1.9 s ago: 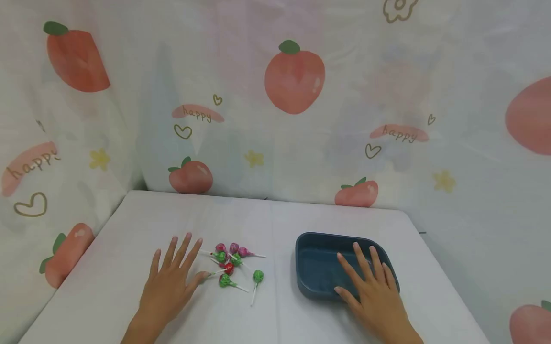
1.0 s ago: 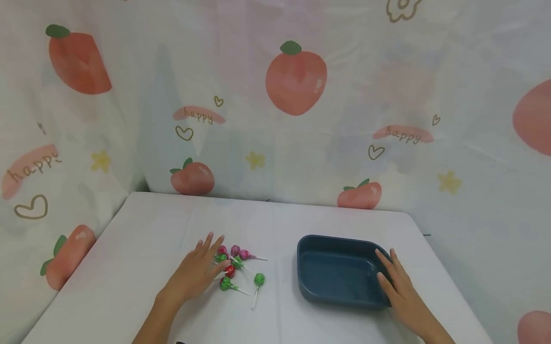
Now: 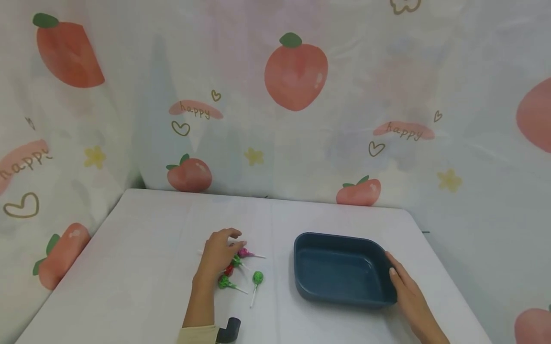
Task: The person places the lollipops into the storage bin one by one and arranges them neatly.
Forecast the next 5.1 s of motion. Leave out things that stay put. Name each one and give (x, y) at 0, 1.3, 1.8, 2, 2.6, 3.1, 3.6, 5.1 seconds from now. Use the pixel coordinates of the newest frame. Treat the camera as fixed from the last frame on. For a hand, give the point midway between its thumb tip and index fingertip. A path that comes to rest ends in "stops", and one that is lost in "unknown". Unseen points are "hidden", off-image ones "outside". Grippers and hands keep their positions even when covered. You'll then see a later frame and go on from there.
bright pink lollipop: hidden (220, 246) (224, 246) (224, 245) (226, 241) (243, 234) (261, 236) (316, 245)
dark blue storage bin: (343, 269) (343, 269) (343, 269) (343, 269) (343, 269) (340, 268) (336, 267) (331, 269)
left hand: (253, 238) (232, 244) (235, 243) (234, 243) (237, 238) (255, 230) (273, 232) (329, 244)
right hand: (396, 256) (392, 258) (393, 258) (392, 258) (392, 258) (391, 258) (386, 258) (381, 259)

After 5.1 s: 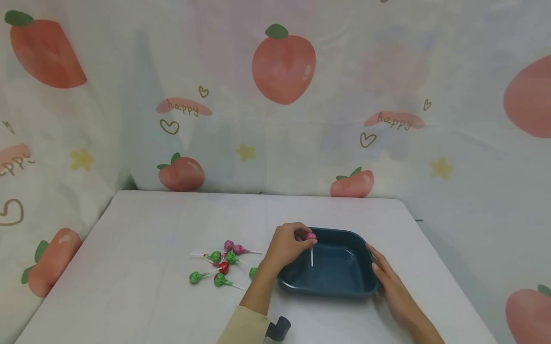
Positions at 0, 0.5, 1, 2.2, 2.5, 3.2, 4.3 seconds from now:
bright pink lollipop: (312, 239) (328, 246) (340, 252) (344, 253) stops
left hand: (324, 237) (340, 245) (350, 250) (355, 250) (355, 250) (353, 250) (350, 248)

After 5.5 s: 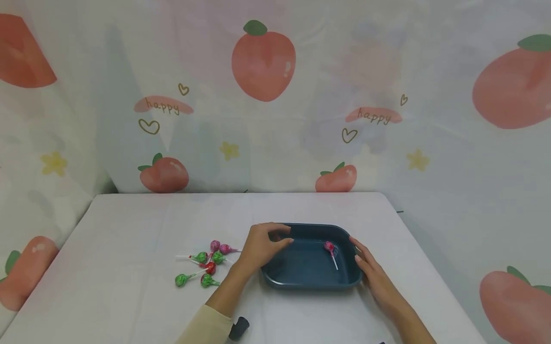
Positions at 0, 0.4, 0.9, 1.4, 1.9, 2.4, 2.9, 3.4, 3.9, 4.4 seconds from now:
left hand: (301, 235) (275, 229) (247, 238) (229, 241) (225, 242) (225, 244) (225, 248) (224, 248) (221, 245) (225, 232)

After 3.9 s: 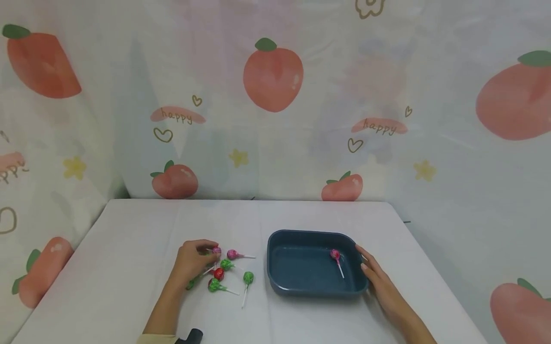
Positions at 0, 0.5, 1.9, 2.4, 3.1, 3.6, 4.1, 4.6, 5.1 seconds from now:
purplish pink lollipop: (216, 252) (220, 241) (273, 233) (291, 237) (311, 242) (316, 249) (322, 252) (326, 254) (326, 255)
left hand: (229, 250) (233, 237) (285, 228) (303, 233) (323, 240) (327, 245) (332, 249) (336, 251) (336, 252)

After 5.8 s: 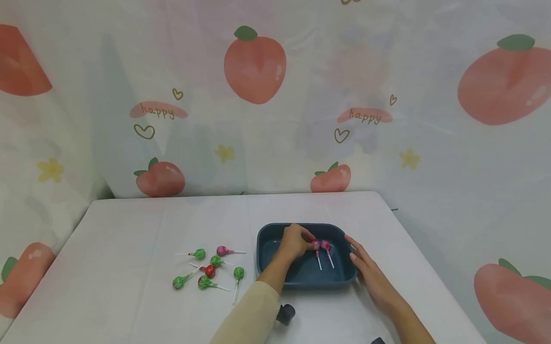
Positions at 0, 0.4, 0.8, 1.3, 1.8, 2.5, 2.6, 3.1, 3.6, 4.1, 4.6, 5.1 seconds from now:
left hand: (326, 242) (326, 242) (326, 242) (325, 242) (322, 240) (313, 238) (311, 238) (297, 241) (282, 245) (258, 242) (246, 244) (239, 247)

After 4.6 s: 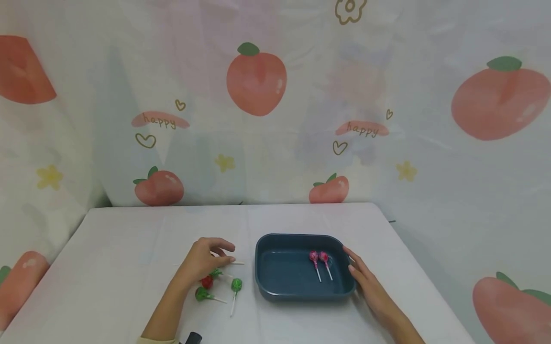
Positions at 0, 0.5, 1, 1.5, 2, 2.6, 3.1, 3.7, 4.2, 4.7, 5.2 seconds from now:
green lollipop: (195, 263) (195, 263) (195, 263) (195, 263) (195, 263) (190, 263) (190, 263) (191, 263) (192, 254) (196, 249) (209, 247)
left hand: (244, 253) (237, 257) (224, 254) (211, 247) (203, 255) (202, 262) (203, 262) (204, 261) (205, 252) (208, 246) (220, 243)

